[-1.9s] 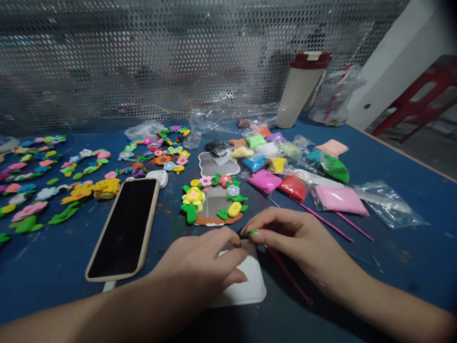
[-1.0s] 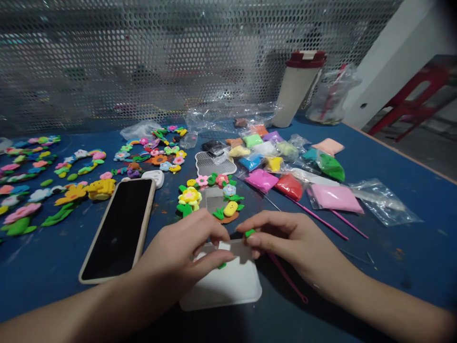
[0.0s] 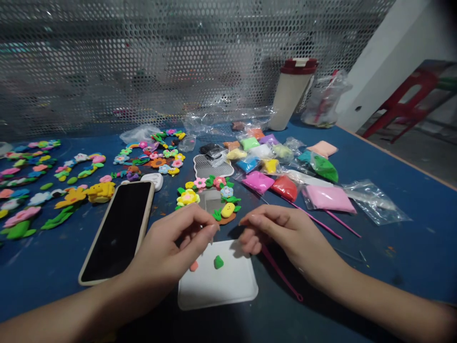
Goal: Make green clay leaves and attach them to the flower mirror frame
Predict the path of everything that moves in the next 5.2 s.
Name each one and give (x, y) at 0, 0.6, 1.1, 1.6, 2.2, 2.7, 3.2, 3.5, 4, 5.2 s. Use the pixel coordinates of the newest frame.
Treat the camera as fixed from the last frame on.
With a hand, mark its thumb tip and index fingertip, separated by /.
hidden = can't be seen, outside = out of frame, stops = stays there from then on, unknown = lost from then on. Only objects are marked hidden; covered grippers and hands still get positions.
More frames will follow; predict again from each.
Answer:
small green clay leaf: hidden hidden (246, 235) (244, 247) (242, 264) (235, 255) (239, 247) (236, 249) (237, 247) (241, 243)
left hand: (212, 228)/(212, 238) (216, 232)/(219, 243) (218, 238)/(223, 250) (234, 255)/(241, 247) (237, 251)/(235, 249) (226, 245)/(238, 248) (240, 253)/(242, 242) (232, 246)/(234, 245) (225, 237)/(224, 242) (225, 248)/(234, 255)
right hand: (242, 218)/(241, 232) (240, 226)/(239, 232) (237, 245)/(237, 240) (235, 254)/(238, 260) (232, 278)/(237, 251) (232, 272)/(233, 263) (235, 252)/(235, 259) (237, 248)/(245, 271) (234, 251)/(234, 270) (236, 247)/(226, 241)

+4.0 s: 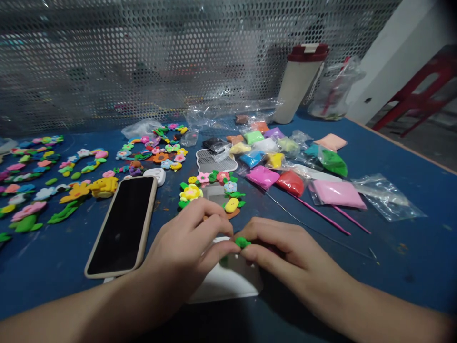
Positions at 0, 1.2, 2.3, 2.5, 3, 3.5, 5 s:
small green clay leaf: (242, 243) (246, 238) (264, 212) (267, 207) hidden hidden (251, 253)
left hand: (230, 232)/(229, 238) (230, 244)/(239, 250) (221, 252)/(243, 255) (222, 255)/(243, 257) (220, 251)/(240, 257) (218, 249)/(235, 256) (220, 241)/(236, 237)
right hand: (239, 247)/(239, 266) (241, 243)/(231, 236) (264, 208)/(267, 212) (268, 203)/(261, 209) (254, 212)/(255, 224) (247, 244)/(250, 252) (246, 252)/(249, 263)

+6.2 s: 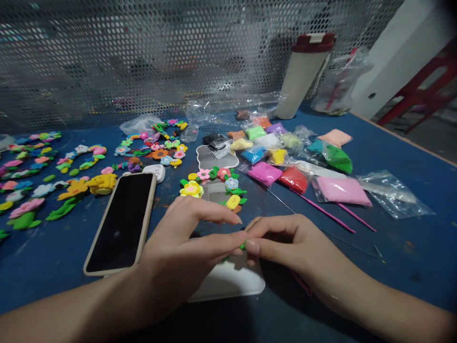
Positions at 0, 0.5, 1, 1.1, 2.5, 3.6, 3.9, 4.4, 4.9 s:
left hand: (237, 234)/(248, 239) (239, 236)/(234, 237) (239, 232)/(237, 251) (240, 233)/(238, 249) (267, 270)/(263, 234) (223, 246)/(222, 225) (229, 254)/(227, 229) (236, 269)/(230, 257) (238, 292)/(266, 295)
right hand: (240, 246)/(245, 262) (244, 247)/(250, 259) (247, 238)/(252, 259) (246, 238)/(249, 256) (245, 238)/(233, 213) (245, 260)/(237, 244) (243, 292)/(237, 276) (249, 263)/(244, 269) (249, 300)/(244, 293)

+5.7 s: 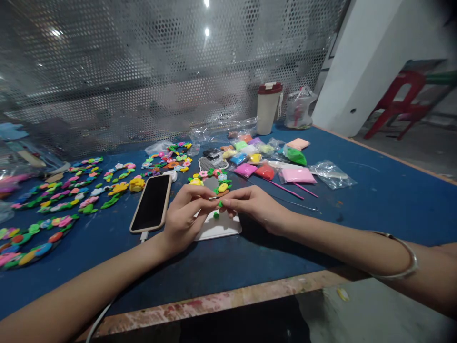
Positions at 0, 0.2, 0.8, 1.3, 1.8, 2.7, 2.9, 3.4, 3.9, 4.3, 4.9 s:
small green clay leaf: (221, 205) (219, 203) (218, 207) (217, 216) (218, 211) (221, 202) (221, 204) (228, 225) stops
pink sculpting tool with loop end: hidden hidden hidden hidden hidden hidden hidden hidden (241, 200) (256, 213) (240, 204)
left hand: (213, 205)/(221, 206) (218, 206)/(223, 193) (219, 208)/(221, 202) (221, 214)/(223, 212) (225, 213)/(223, 197) (217, 206)/(223, 198) (220, 209)/(223, 196) (199, 187)/(208, 194) (211, 210)/(214, 205) (211, 210)/(214, 214) (211, 210)/(214, 213)
right hand: (221, 203)/(218, 209) (221, 203)/(222, 212) (223, 208)/(217, 211) (232, 218)/(221, 218) (222, 202)/(226, 210) (224, 195)/(223, 206) (223, 202)/(231, 210) (229, 221)/(231, 220) (247, 202)/(250, 202) (247, 201)/(251, 205) (254, 207)/(248, 215)

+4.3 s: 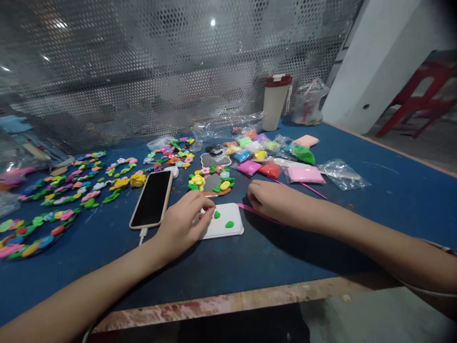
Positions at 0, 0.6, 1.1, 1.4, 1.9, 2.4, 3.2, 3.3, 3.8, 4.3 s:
pink sculpting tool with loop end: (258, 213) (242, 203) (243, 197) (233, 218) (232, 220) (232, 222) (221, 223) (220, 223) (232, 211) (237, 187)
left hand: (211, 209)/(214, 213) (211, 209)/(214, 212) (213, 213)/(215, 216) (222, 229)/(213, 226) (221, 227)/(210, 226) (225, 226)/(212, 225) (226, 231)/(222, 212) (225, 232)/(224, 211) (228, 232)/(226, 222) (223, 229)/(228, 225)
right hand: (250, 200)/(253, 205) (256, 207)/(250, 215) (251, 198)/(245, 202) (239, 215)/(234, 219) (240, 218)/(235, 223) (241, 217)/(236, 225) (238, 213)/(228, 220) (236, 214)/(228, 222) (241, 206)/(234, 210) (252, 193)/(240, 197)

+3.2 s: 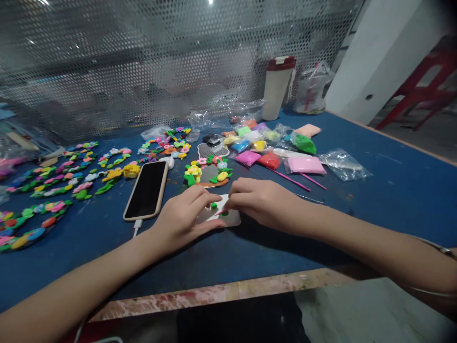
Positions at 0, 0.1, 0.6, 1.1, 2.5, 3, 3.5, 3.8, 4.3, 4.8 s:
pink sculpting tool with loop end: (217, 214) (216, 215) (228, 202) (234, 177) (256, 218) (256, 219) (256, 215) (254, 215) (253, 216) (256, 212)
left hand: (222, 223)/(218, 204) (222, 223)/(220, 203) (225, 224)/(222, 214) (219, 220)/(225, 216) (219, 219)/(224, 214) (220, 221)/(222, 217) stops
right hand: (235, 204)/(225, 212) (233, 205)/(224, 213) (238, 197)/(231, 201) (250, 183)/(237, 187) (238, 225)/(235, 226) (238, 225)/(235, 226) (238, 221)/(236, 223) stops

